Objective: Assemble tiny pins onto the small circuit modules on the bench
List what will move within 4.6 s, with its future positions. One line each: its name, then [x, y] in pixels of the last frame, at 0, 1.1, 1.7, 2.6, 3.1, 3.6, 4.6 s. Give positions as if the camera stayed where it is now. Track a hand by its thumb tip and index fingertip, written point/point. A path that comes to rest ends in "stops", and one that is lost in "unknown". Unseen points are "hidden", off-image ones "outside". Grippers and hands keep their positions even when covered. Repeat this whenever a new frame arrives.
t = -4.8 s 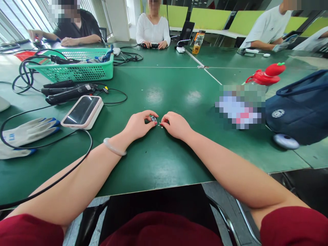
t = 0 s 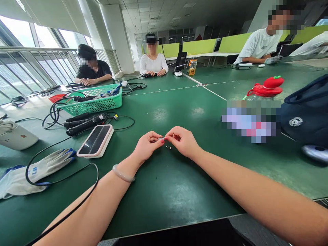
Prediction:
tiny metal pin: [167, 147] [167, 147] [167, 147] [167, 147] [167, 144] [166, 140] hidden
left hand: [166, 141]/[161, 140] [158, 139]/[157, 135] [159, 139]/[157, 135] [165, 143]/[162, 139] [163, 141]/[160, 137] [165, 144]/[160, 141] [166, 143]/[161, 139]
right hand: [166, 137]/[166, 140] [160, 148]/[158, 146] [160, 149]/[162, 151] [167, 137]/[163, 140] [167, 147]/[168, 149] [167, 140]/[169, 143] [169, 145]/[172, 148]

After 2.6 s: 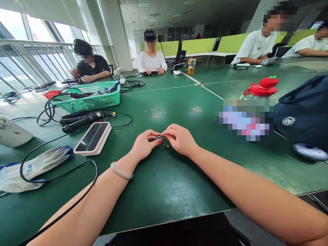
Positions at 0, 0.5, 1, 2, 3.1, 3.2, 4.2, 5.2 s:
tiny metal pin: [165, 145] [164, 141] [164, 138] hidden hidden hidden hidden hidden
right hand: [165, 135]/[161, 137] [165, 145]/[166, 146] [164, 138]/[166, 141] [167, 143]/[170, 146] [170, 142]/[168, 144] [170, 141]/[168, 142] [166, 138]/[164, 141] [160, 142]/[163, 141]

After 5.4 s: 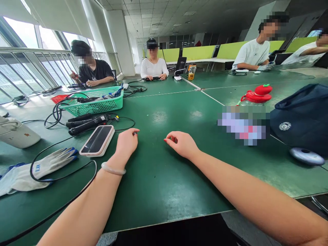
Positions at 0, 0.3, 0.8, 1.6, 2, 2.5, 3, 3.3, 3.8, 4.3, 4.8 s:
small blue circuit module: [151, 138] [140, 136] [125, 133] [157, 141] [156, 140] [161, 141] [162, 143] [163, 143] [159, 141] stops
left hand: [138, 136]/[141, 132] [125, 138]/[126, 135] [128, 134]/[129, 130] [159, 142]/[163, 139] [157, 142]/[162, 138] [162, 144]/[164, 137] [161, 145]/[167, 139] [162, 146]/[167, 138] [159, 143]/[163, 138] stops
right hand: [164, 140]/[167, 142] [166, 140]/[168, 143] [169, 140]/[168, 143] [163, 150]/[162, 148] [165, 143]/[164, 143] [165, 140]/[164, 142] [164, 142]/[165, 145] [165, 142]/[165, 145] [165, 146]/[164, 144] [167, 145]/[168, 148] [167, 145]/[168, 146]

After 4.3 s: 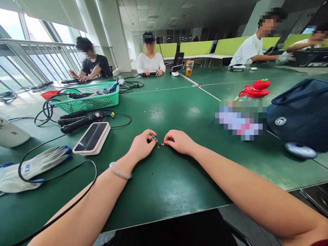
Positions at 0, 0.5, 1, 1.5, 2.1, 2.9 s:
left hand: [156, 141]/[157, 137] [157, 140]/[159, 137] [161, 145]/[160, 140] [162, 145]/[160, 140] [158, 142]/[155, 138] [161, 143]/[155, 138]

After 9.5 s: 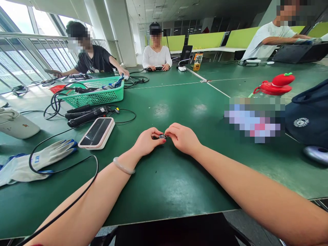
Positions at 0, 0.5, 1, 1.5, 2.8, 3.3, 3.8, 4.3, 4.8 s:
small blue circuit module: [163, 137] [162, 134] [162, 135] [163, 137] [163, 137] [162, 133] [160, 134] [141, 128] [127, 124]
left hand: [167, 140]/[162, 136] [166, 138]/[162, 134] [167, 139]/[162, 135] [167, 141]/[163, 136] [169, 142]/[164, 137] [167, 135]/[166, 131] [164, 135]/[165, 129] [129, 129]/[130, 126] [129, 124]/[132, 123]
right hand: [168, 132]/[165, 135] [171, 137]/[173, 140] [171, 141]/[173, 143] [177, 136]/[176, 139] [168, 135]/[164, 136] [165, 136]/[167, 136] [161, 140]/[165, 138] [172, 136]/[170, 135] [172, 136]/[169, 134]

